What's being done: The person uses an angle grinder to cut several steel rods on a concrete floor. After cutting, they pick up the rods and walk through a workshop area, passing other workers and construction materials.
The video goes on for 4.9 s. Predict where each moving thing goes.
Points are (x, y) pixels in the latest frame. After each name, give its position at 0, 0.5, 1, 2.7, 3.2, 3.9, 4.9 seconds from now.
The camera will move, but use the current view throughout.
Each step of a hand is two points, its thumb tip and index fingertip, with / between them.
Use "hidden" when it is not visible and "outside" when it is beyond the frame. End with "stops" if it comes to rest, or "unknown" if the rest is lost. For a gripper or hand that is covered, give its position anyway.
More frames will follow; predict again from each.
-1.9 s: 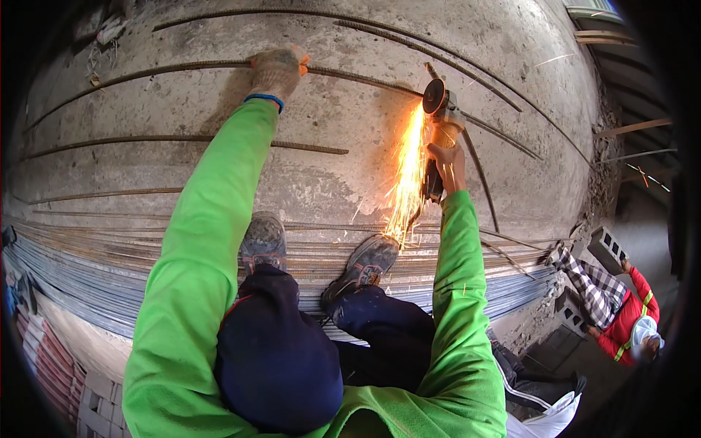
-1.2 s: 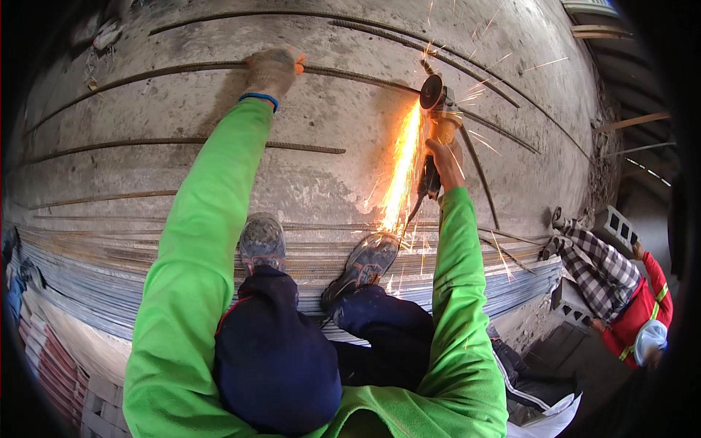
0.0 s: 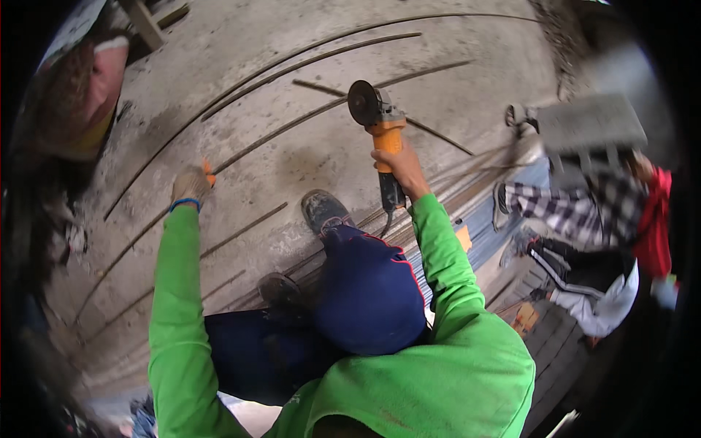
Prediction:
orange and black angle grinder: (386, 138) (358, 128) (352, 128) (353, 122) stops
pair of long steel rods: (214, 172) (211, 177) (207, 180) (201, 185) (208, 178) (208, 177) (209, 172)
left hand: (211, 180)/(206, 171) (223, 173)/(213, 173) (218, 170)/(212, 168) (216, 162)/(215, 170) (218, 167)/(213, 164) (217, 164)/(215, 162) (218, 161)/(215, 161)
right hand: (374, 152)/(380, 147) (351, 145)/(362, 135) (346, 144)/(358, 134) (350, 141)/(353, 128) (351, 143)/(359, 131) (356, 143)/(364, 132) (351, 139)/(357, 131)

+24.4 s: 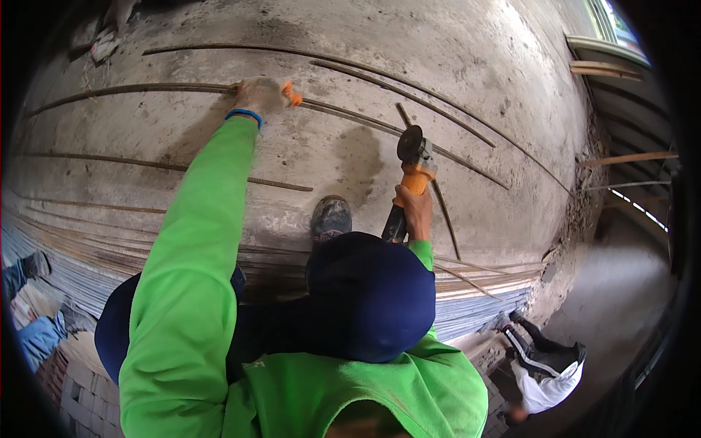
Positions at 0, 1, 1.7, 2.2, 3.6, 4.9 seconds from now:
orange and black angle grinder: (413, 181) (409, 167) (410, 163) (440, 204) (414, 222) (400, 222)
pair of long steel rods: (264, 94) (260, 93) (261, 93) (257, 96) (369, 123) (317, 105)
left hand: (289, 95)/(280, 94) (283, 90)/(266, 100) (285, 91)/(276, 92) (289, 91)/(274, 88) (366, 212)/(388, 198) (317, 112)/(322, 94)
right hand: (397, 187)/(404, 185) (396, 173)/(406, 170) (398, 171)/(405, 166) (429, 205)/(431, 202) (409, 209)/(404, 208) (400, 213)/(378, 224)

